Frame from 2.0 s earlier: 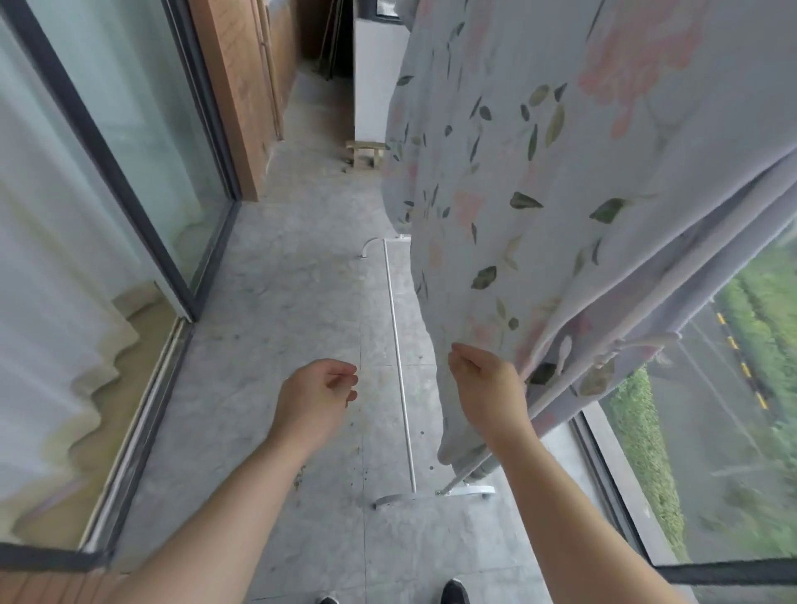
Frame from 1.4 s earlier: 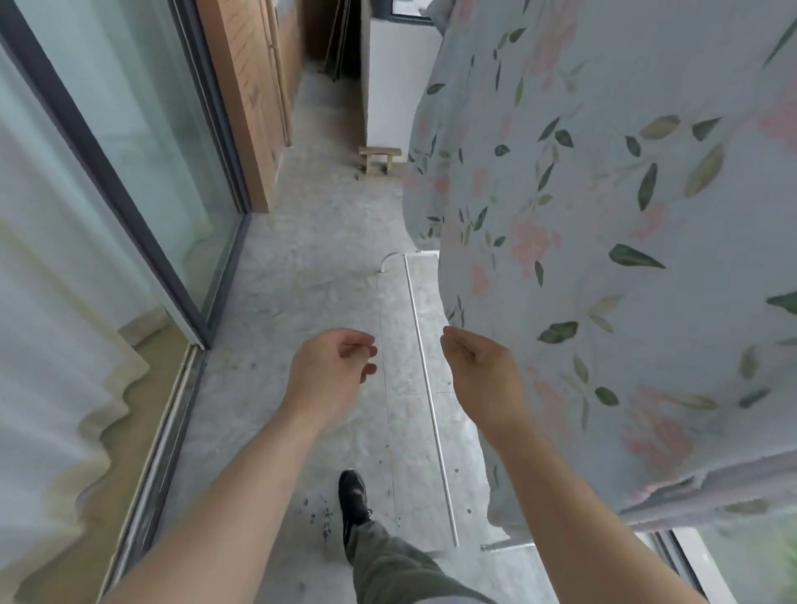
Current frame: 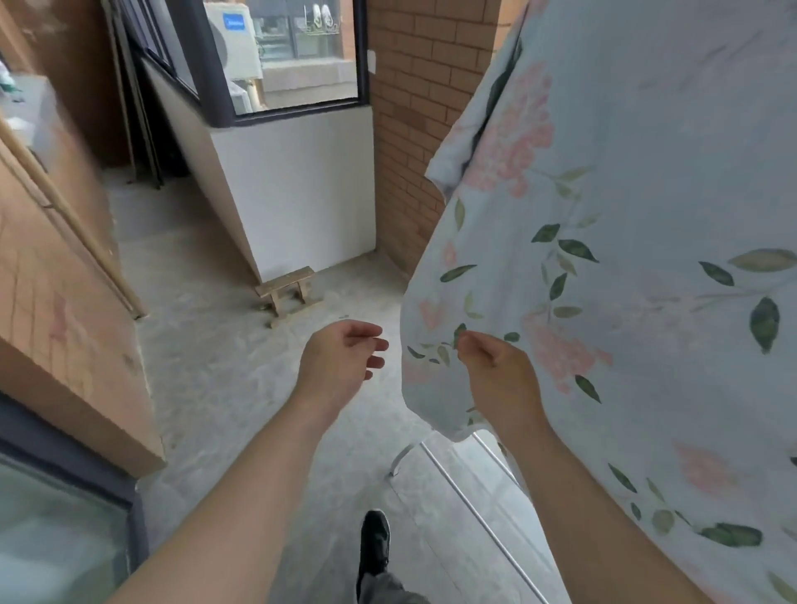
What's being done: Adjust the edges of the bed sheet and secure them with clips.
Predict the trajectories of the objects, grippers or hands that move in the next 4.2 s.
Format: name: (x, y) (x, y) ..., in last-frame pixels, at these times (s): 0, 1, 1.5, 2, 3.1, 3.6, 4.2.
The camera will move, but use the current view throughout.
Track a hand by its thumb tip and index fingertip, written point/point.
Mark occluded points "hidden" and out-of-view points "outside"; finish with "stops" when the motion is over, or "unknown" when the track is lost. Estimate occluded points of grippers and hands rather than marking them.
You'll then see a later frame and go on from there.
floral bed sheet: (635, 274) (451, 92) (481, 103) (478, 89) (492, 53) (562, 67) (595, 90)
left hand: (366, 341)/(379, 332) (402, 154)/(421, 129) (443, 112)/(446, 97) (469, 113)/(470, 111) outside/(541, 25) (630, 19)/(589, 11) outside
right hand: (465, 335)/(457, 328) (407, 120)/(410, 101) (459, 129)/(469, 114) (439, 133)/(454, 122) (486, 35)/(507, 18) outside outside

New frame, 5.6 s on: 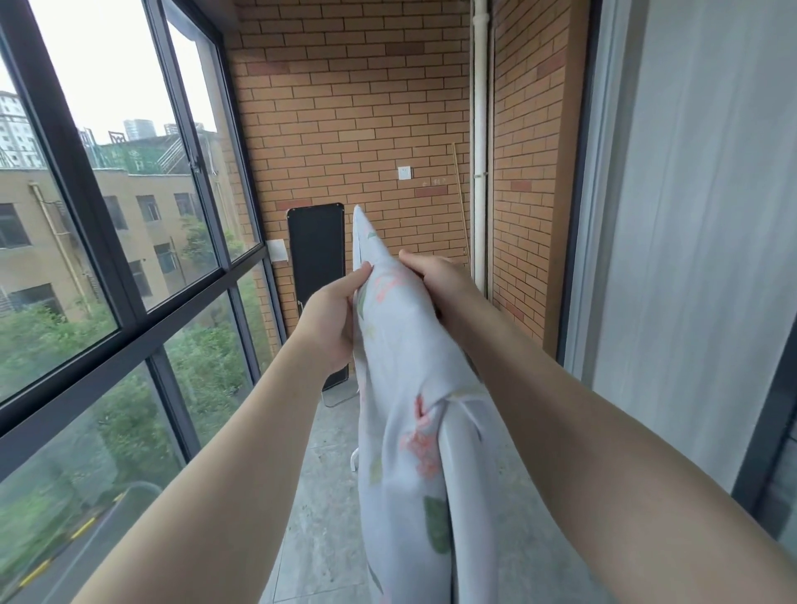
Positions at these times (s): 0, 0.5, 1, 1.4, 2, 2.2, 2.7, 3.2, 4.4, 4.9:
floral bed sheet: (411, 386) (397, 396) (378, 409) (387, 420) (400, 414) (402, 449) (387, 449) (432, 461) (426, 474) (433, 460)

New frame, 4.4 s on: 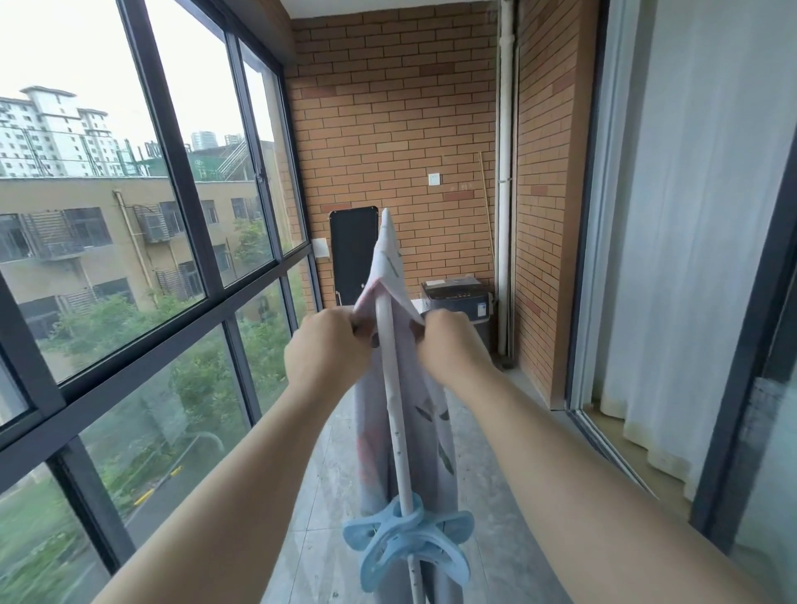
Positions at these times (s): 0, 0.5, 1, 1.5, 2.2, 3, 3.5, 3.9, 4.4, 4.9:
floral bed sheet: (405, 374) (407, 370) (411, 386) (416, 389) (317, 368) stops
left hand: (349, 312)/(348, 344) (349, 337)/(342, 364) (304, 376)/(305, 403) (307, 426)/(310, 446) outside outside (537, 501)/(540, 494) (497, 421)/(500, 417) (478, 384)/(477, 381) (452, 363)/(447, 364)
right hand: (430, 329)/(428, 334) (430, 350)/(444, 364) (465, 364)/(471, 382) (471, 413)/(472, 399) (501, 581)/(498, 574) (638, 525)/(636, 531) (600, 430)/(597, 436) (554, 372)/(551, 378) (512, 339)/(510, 343) (469, 322)/(470, 327)

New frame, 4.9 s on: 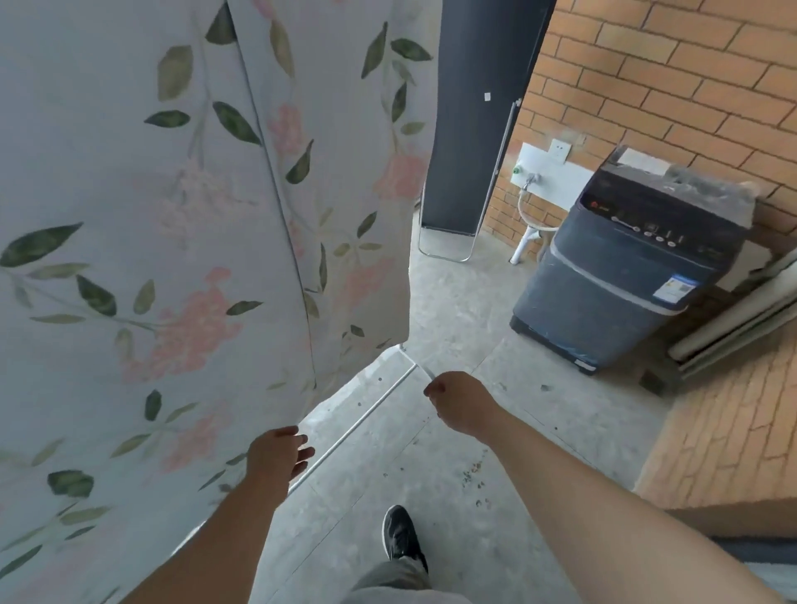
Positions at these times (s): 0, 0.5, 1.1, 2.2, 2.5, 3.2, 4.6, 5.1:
floral bed sheet: (187, 237) (187, 237) (187, 237) (228, 323) (231, 318) (239, 311) (249, 311) (256, 309)
left hand: (295, 445)/(298, 431) (341, 370)/(334, 364) (348, 382)/(332, 388) (325, 389)/(320, 390) (323, 388)/(316, 387) (324, 376)/(322, 374) (325, 374)/(318, 368) (326, 374)/(327, 367)
right hand: (440, 389)/(427, 405) (457, 311)/(455, 321) (409, 339)/(413, 319) (398, 329)/(396, 325) (394, 330)/(395, 326) (383, 342)/(380, 335) (393, 336)/(386, 330) (392, 338)/(386, 334)

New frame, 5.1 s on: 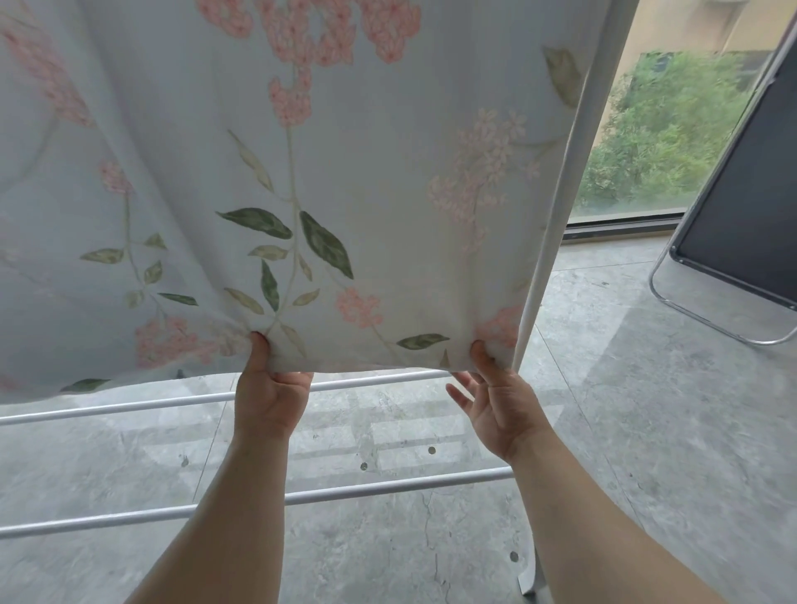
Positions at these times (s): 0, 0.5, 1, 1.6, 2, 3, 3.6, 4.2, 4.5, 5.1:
floral bed sheet: (286, 187) (263, 186) (232, 199) (137, 217) (106, 227) (113, 243) (49, 206) (74, 203) outside outside
left hand: (264, 325)/(281, 312) (279, 329)/(285, 324) (194, 347)/(202, 326) (94, 387)/(109, 361) (112, 381)/(89, 376) (110, 378)/(93, 381) outside outside outside outside
right hand: (466, 340)/(466, 334) (447, 362)/(444, 353) (384, 327)/(388, 317) (212, 356)/(229, 347) (226, 350)/(236, 344) (241, 335)/(249, 328) (248, 325)/(260, 322) (106, 398)/(122, 380) (54, 347)/(73, 342) (75, 333)/(91, 332)

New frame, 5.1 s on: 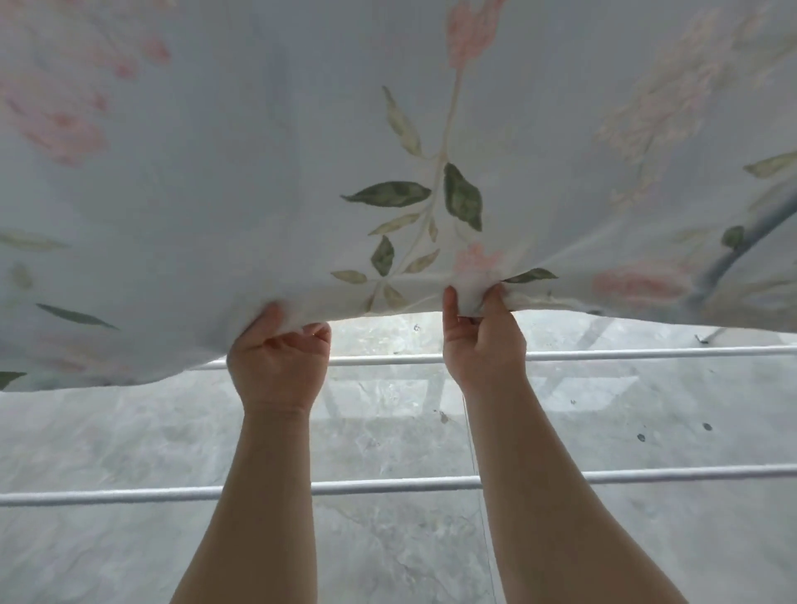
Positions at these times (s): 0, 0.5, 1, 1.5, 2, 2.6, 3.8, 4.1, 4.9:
floral bed sheet: (398, 162) (353, 139) (337, 136) (348, 134) (331, 120) (177, 135) (116, 141) (115, 135) (143, 144)
left hand: (294, 308)/(275, 292) (269, 326)/(237, 315) (272, 324)/(246, 313) (260, 305)/(264, 299) (150, 342)/(113, 315) (118, 312)/(92, 321) (12, 329)/(2, 320) (38, 330)/(14, 305) (59, 322)/(39, 327)
right hand: (487, 278)/(480, 278) (475, 325)/(474, 320) (398, 324)/(388, 314) (358, 324)/(366, 305) (355, 295)/(361, 287) (217, 322)/(227, 309) (235, 303)/(243, 290) (233, 305)/(240, 292) (231, 306)/(235, 297)

